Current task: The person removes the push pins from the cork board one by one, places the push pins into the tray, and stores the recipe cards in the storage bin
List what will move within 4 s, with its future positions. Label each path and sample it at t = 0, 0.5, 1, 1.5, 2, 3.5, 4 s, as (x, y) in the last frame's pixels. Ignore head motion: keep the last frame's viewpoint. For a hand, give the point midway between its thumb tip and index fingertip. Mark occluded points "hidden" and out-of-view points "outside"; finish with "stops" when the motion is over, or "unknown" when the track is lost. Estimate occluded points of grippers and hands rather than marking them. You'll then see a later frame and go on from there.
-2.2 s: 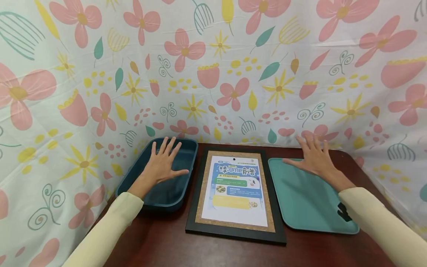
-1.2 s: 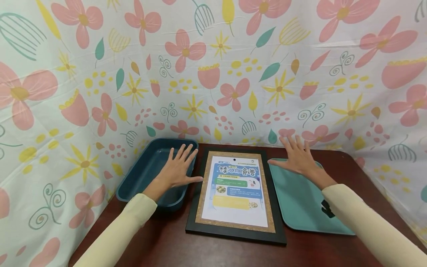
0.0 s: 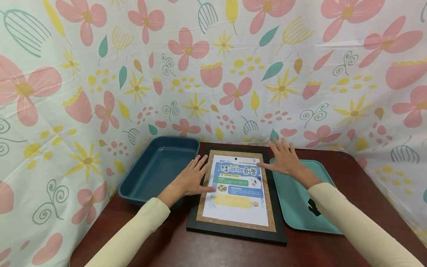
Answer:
left hand: (221, 175) (224, 178) (228, 180) stops
right hand: (270, 153) (266, 155) (261, 157) (256, 157) (252, 159) (246, 161) (244, 161)

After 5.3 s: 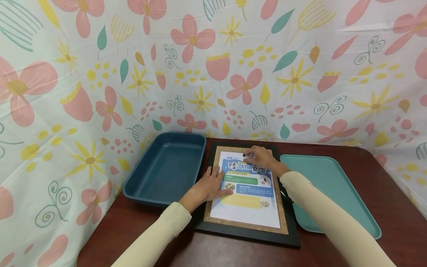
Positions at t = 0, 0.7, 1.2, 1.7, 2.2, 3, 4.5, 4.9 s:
black push pin: (244, 154) (244, 154) (244, 154) (245, 154) (245, 154) (252, 152) (281, 153) (282, 156)
right hand: (250, 157) (251, 156) (251, 157) (251, 157) (252, 158) (259, 154) (289, 155) (291, 158)

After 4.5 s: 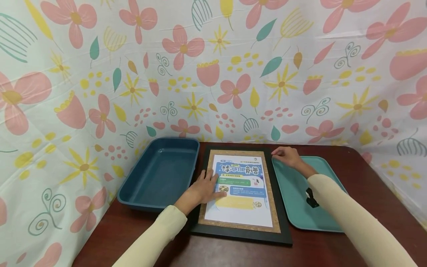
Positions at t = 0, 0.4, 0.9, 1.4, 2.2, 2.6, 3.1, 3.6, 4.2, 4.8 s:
right hand: (280, 156) (282, 158) (283, 160) (283, 160) (283, 159) (282, 158) (278, 156) (271, 157) (264, 159) (262, 159)

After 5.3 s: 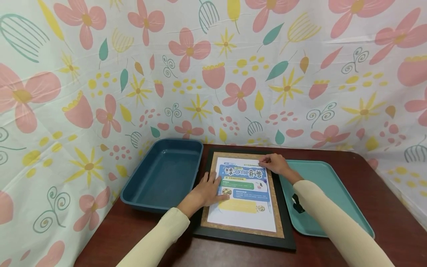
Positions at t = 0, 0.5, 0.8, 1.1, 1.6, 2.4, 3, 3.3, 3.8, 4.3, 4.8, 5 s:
small push pin: (259, 162) (260, 162) (260, 162) (260, 163) (260, 163) (263, 163) (268, 162) (273, 162) (279, 164) (281, 166) stops
right hand: (267, 163) (267, 164) (267, 164) (267, 164) (268, 165) (270, 163) (276, 163) (281, 163) (287, 165) (289, 167) stops

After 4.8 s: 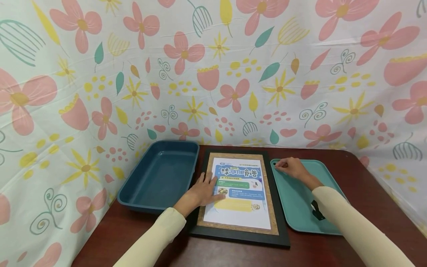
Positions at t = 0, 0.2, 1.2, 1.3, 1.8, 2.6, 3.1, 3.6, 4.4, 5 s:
right hand: (283, 167) (283, 167) (282, 167) (281, 167) (276, 170) (269, 177) (268, 180) stops

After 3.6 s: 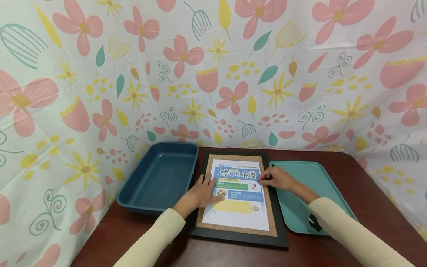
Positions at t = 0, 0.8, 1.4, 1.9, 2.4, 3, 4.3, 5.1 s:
small dark push pin: (256, 185) (257, 183) (258, 182) (259, 182) (262, 179) (267, 176) (274, 173) (275, 174)
right hand: (265, 182) (266, 183) (267, 184) (267, 183) (269, 180) (274, 177) (282, 175) (282, 174)

